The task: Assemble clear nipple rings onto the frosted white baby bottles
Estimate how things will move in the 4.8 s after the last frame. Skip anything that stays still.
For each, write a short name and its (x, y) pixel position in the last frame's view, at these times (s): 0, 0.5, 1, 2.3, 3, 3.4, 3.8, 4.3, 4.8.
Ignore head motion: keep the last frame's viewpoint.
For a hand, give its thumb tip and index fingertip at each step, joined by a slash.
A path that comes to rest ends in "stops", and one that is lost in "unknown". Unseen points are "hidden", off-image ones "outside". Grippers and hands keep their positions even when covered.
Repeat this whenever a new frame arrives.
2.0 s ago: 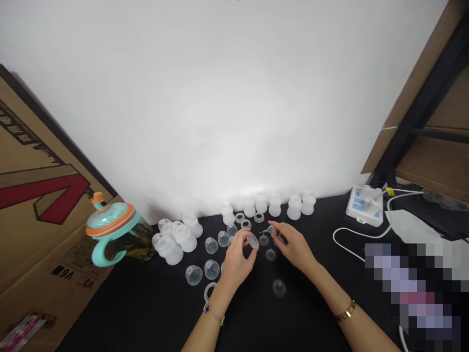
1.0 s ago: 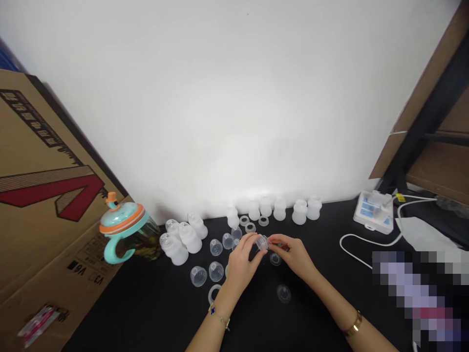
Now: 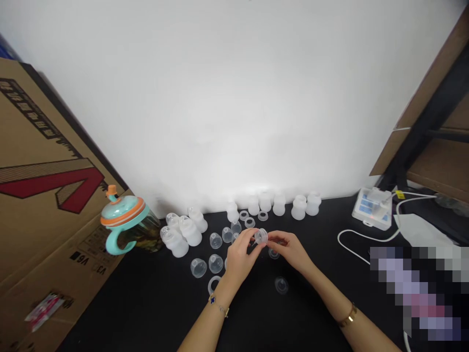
right hand: (266, 243)/(263, 242) (266, 244)/(263, 242) (267, 238)/(260, 241) (267, 236)/(261, 238) (272, 235)/(264, 234) (274, 243)/(259, 239) (269, 242)/(260, 236) stops

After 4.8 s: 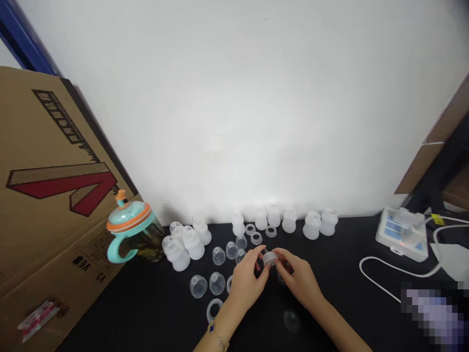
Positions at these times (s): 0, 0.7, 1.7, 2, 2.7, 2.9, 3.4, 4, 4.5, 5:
left hand: (266, 265)/(267, 248) (265, 270)/(268, 262) (266, 266)/(268, 264) (265, 266)/(267, 266) (267, 264)/(268, 267) (267, 263)/(268, 267) (267, 263)/(269, 264) (267, 261)/(270, 272) (266, 261)/(267, 277) (268, 259)/(270, 276)
right hand: (276, 260)/(271, 253) (275, 267)/(268, 259) (272, 266)/(268, 261) (273, 266)/(269, 264) (273, 266)/(270, 267) (272, 266)/(270, 269) (272, 265)/(271, 271) (270, 263)/(272, 273) (272, 263)/(268, 268) (274, 260)/(272, 272)

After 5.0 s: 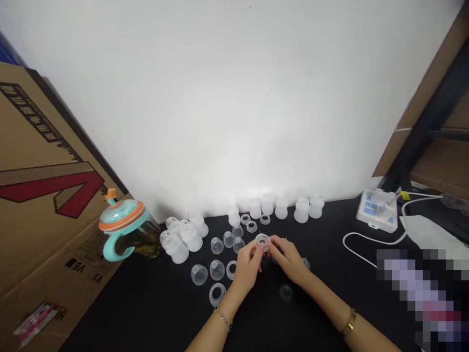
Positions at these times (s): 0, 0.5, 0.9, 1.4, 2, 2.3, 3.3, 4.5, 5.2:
left hand: (263, 242)/(266, 256) (263, 250)/(262, 258) (261, 248)/(266, 256) (260, 250)/(261, 261) (265, 245)/(262, 257) (263, 243)/(261, 259) (263, 244)/(260, 262) (264, 242)/(265, 242) (264, 241)/(267, 242)
right hand: (268, 242)/(267, 253) (266, 249)/(267, 253) (264, 249)/(263, 249) (264, 249)/(263, 240) (266, 244)/(271, 255) (266, 244)/(271, 256) (267, 245)/(271, 258) (267, 243)/(270, 254) (265, 245)/(267, 256)

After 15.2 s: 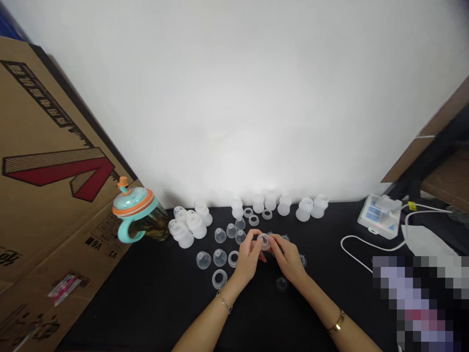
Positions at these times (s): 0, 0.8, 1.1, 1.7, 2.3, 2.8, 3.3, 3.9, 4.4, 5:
right hand: (271, 239)/(264, 240) (270, 242)/(266, 237) (269, 243)/(265, 237) (270, 243)/(266, 238) (265, 247)/(264, 232) (274, 240)/(268, 230) (270, 242)/(265, 233) (271, 242)/(266, 233) (271, 242)/(263, 234) (271, 242)/(263, 236)

